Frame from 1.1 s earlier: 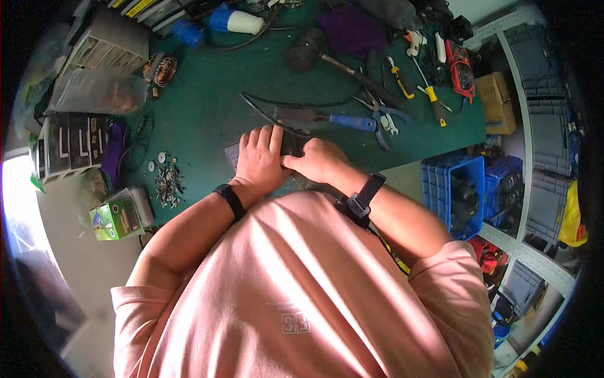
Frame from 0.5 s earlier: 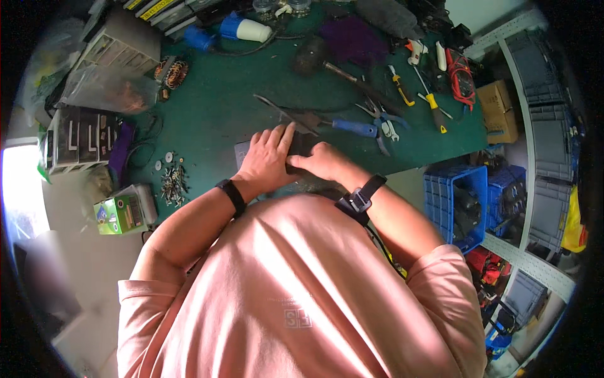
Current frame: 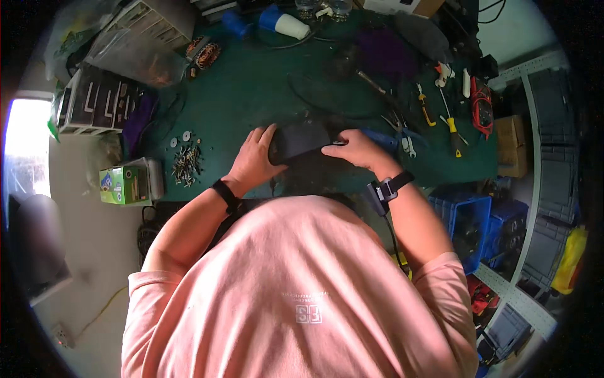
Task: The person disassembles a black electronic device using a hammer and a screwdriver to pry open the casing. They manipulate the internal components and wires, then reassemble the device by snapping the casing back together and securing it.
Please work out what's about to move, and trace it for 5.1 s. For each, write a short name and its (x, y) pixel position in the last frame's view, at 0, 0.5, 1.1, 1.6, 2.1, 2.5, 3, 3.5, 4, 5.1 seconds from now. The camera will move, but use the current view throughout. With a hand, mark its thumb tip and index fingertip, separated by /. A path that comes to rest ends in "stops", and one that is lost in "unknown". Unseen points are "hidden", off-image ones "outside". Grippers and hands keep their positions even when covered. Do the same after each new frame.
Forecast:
black box-shaped electronic device with cord: (301, 141) (289, 143) (291, 148) (290, 146) (292, 137) (294, 139) (294, 143) (296, 147) (306, 148) (286, 151)
left hand: (282, 170)/(273, 123) (269, 150)/(265, 136) (267, 138)/(269, 150) (289, 139)/(265, 133) (270, 176)/(257, 117) (285, 166)/(271, 126) (286, 163)/(271, 125) (294, 178)/(281, 118) (311, 172)/(291, 124) (261, 165)/(253, 133)
right hand: (324, 150)/(336, 147) (322, 131)/(322, 125) (328, 138)/(329, 132) (297, 157)/(283, 126) (295, 154)/(288, 118) (289, 165)/(287, 125) (321, 155)/(300, 119) (306, 156)/(288, 121) (317, 162)/(302, 125) (325, 145)/(310, 127)

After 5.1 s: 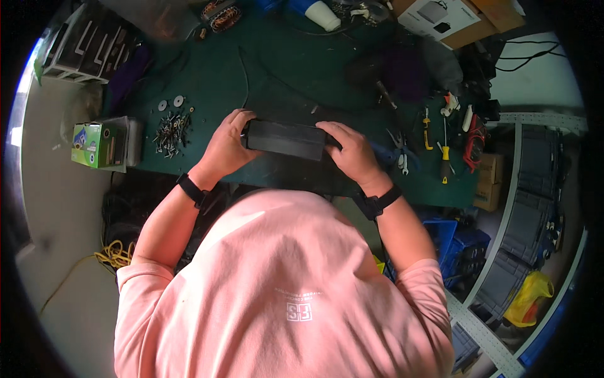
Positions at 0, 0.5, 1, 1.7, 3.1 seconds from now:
left hand: (256, 150)/(256, 115) (259, 149)/(257, 114) (305, 133)/(299, 114) (298, 117)/(285, 117) (250, 162)/(243, 140)
right hand: (329, 145)/(320, 123) (327, 154)/(330, 142) (307, 162)/(318, 155) (305, 166)/(317, 162) (402, 107)/(406, 100)

